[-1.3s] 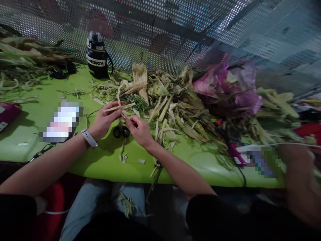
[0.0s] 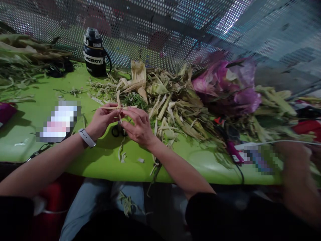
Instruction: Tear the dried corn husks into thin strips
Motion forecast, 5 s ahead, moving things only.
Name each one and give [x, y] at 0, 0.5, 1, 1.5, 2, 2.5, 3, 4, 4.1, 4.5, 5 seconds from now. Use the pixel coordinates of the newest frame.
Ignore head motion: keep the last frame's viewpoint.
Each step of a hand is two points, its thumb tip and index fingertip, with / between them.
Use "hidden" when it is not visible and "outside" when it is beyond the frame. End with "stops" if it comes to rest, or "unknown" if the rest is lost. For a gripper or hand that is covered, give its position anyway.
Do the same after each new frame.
thin dried corn husk strip: [120, 109] [126, 113] [123, 111] [124, 115] [127, 115] [128, 114] [122, 110] [126, 113] [126, 113] [125, 116] [125, 116]
left hand: [123, 111]/[121, 108] [126, 117]/[129, 110] [126, 113]/[125, 108] [126, 119]/[127, 117] [127, 118]/[131, 116] [130, 117]/[130, 114] [124, 110]/[120, 108] [130, 118]/[128, 116] [129, 117]/[127, 115] [131, 120]/[129, 117] [129, 120]/[128, 118]
right hand: [123, 125]/[121, 122] [130, 115]/[130, 118] [126, 116]/[128, 113] [126, 119]/[127, 118] [129, 113]/[132, 116] [130, 111]/[133, 115] [126, 117]/[130, 111] [129, 113]/[133, 111] [130, 114]/[131, 111] [127, 117]/[128, 114] [129, 123]/[125, 119]

